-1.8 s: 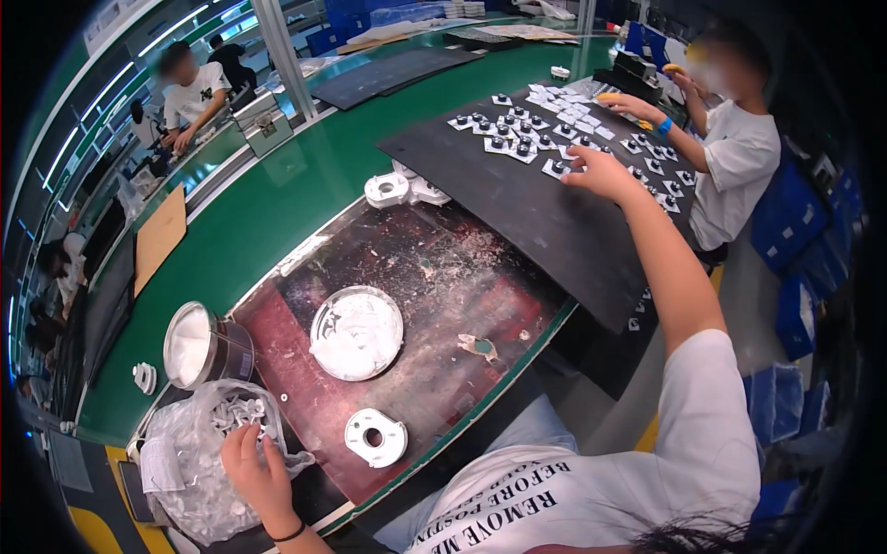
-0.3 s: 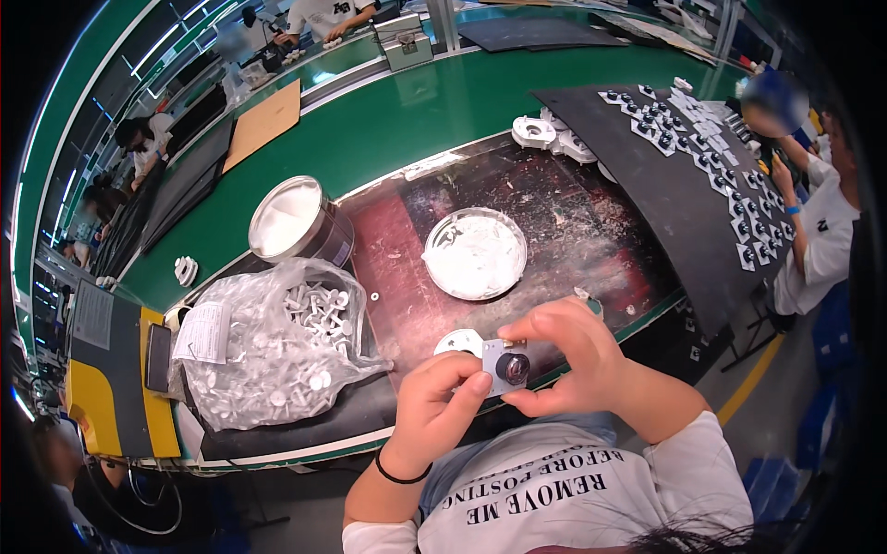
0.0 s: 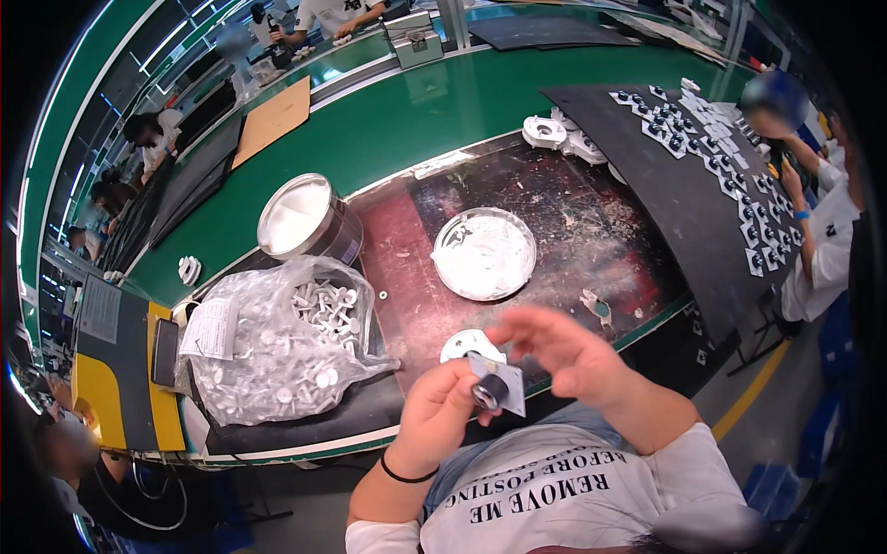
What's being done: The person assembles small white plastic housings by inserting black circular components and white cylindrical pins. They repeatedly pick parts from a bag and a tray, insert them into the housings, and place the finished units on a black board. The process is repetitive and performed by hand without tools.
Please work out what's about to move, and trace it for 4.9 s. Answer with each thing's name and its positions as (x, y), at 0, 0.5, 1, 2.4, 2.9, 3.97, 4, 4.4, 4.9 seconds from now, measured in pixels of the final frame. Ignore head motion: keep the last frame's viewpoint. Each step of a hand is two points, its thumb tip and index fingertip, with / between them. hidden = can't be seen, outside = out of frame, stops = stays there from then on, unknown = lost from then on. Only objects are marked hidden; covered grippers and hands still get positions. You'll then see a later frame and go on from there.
square plate with black circular component: (496, 385) (510, 341) (471, 370) (468, 368) (476, 367) stops
white plastic pin with round head: hidden hidden hidden hidden hidden hidden hidden (343, 338) (456, 373)
left hand: (472, 379)/(499, 386) (441, 390)/(396, 340) (495, 401)/(420, 329) (496, 404)/(430, 333) (494, 406)/(446, 336) (348, 354)/(344, 342) (346, 353)/(342, 341) (343, 348)/(338, 343) (453, 390)/(434, 378)
right hand: (563, 396)/(509, 303) (521, 376)/(492, 333) (498, 393)/(473, 374) (505, 390)/(478, 380) (510, 403)/(499, 375) (542, 394)/(533, 380) (540, 391)/(531, 377) (531, 377)/(526, 365) (494, 369)/(475, 354)

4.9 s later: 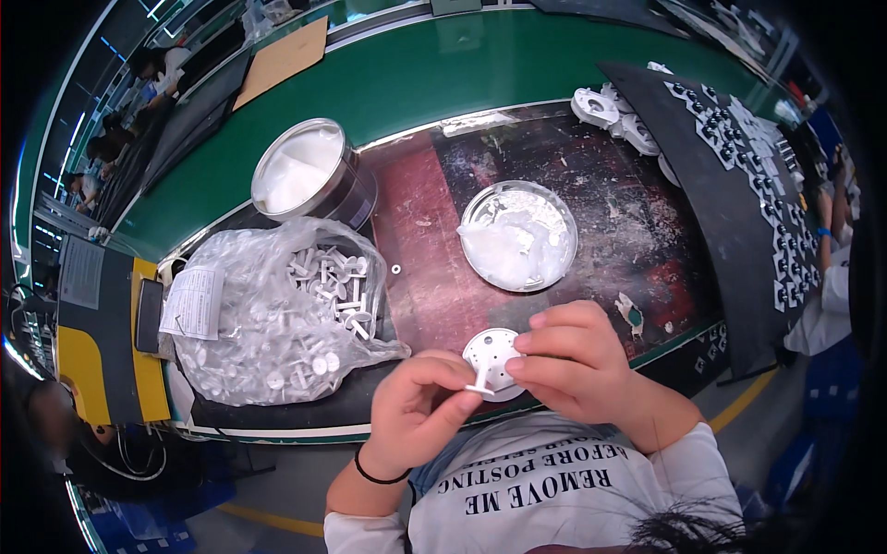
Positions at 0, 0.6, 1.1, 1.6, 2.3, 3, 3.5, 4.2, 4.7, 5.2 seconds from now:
round white plastic housing: (495, 363) (495, 363) (495, 363) (495, 363) (495, 363) (498, 363) (486, 361) (411, 92) (373, 105) (373, 105)
square plate with black circular component: (498, 368) (498, 368) (498, 368) (498, 368) (498, 368) (498, 368) (488, 365) (408, 87) (364, 103) (364, 103)
white plastic pin with round head: (481, 381) (579, 247) (574, 252) (570, 256) (524, 319) (498, 340) (478, 337) hidden hidden hidden
round white plastic housing: hidden hidden hidden hidden (554, 66) (554, 66) (554, 66) (554, 66) (525, 66) (591, 148)
left hand: (475, 398)/(456, 385) (460, 380)/(450, 358) (458, 384)/(451, 365) (457, 385)/(450, 368) (514, 415)/(464, 320) (513, 404)/(454, 315) (500, 404)/(442, 306) (415, 104)/(363, 81) (486, 104)/(491, 75) (489, 172)/(494, 136)
right hand: (524, 379)/(510, 367) (590, 257)/(593, 246) (587, 262)/(584, 252) (586, 268)/(581, 257) (520, 334)/(512, 313) (527, 350)/(508, 317) (594, 364)/(586, 338) (579, 382)/(576, 370) (576, 378)/(572, 368) (584, 377)/(582, 367)

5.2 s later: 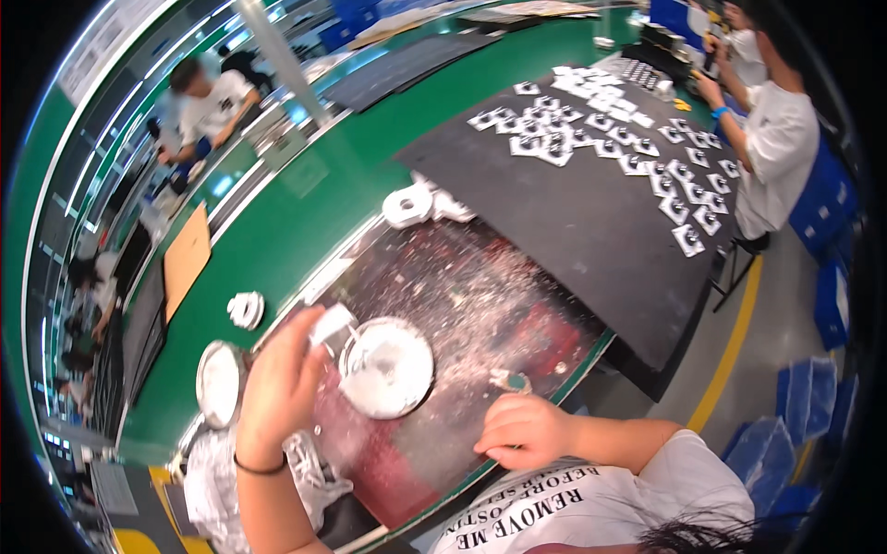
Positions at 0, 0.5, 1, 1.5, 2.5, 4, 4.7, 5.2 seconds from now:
round white plastic housing: (334, 328) (392, 470) (381, 463) (378, 467) (378, 467) (385, 463) stops
square plate with black circular component: (689, 240) (689, 240) (689, 240) (650, 271) (390, 471) (383, 468) (386, 464) (386, 462)
left hand: (321, 347)/(315, 313) (364, 436)/(380, 434) (350, 439)/(365, 426) (364, 466)/(347, 444) (427, 480)/(335, 467) (428, 470)/(331, 459) (429, 469)/(335, 457) (428, 469)/(338, 454)
right hand: (490, 452)/(481, 447) (535, 477)/(523, 476) (686, 247)/(712, 217) (654, 304)/(668, 243) (420, 485)/(376, 451) (412, 480)/(372, 456) (415, 476)/(378, 450) (412, 474)/(372, 442)

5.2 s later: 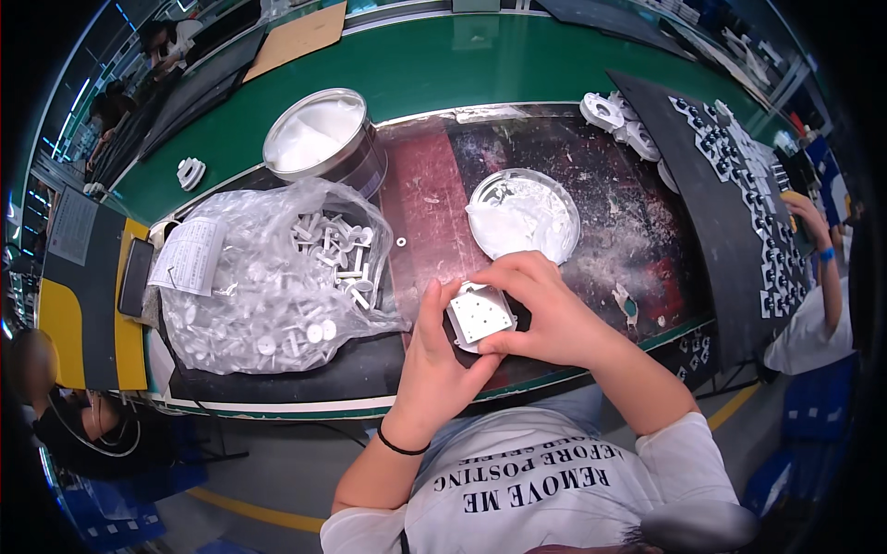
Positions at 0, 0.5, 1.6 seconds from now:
left hand: (499, 350)/(431, 277) (366, 283)/(365, 270) (435, 335)/(430, 309)
right hand: (490, 345)/(477, 284) (561, 337)/(564, 301) (582, 258)/(582, 242)

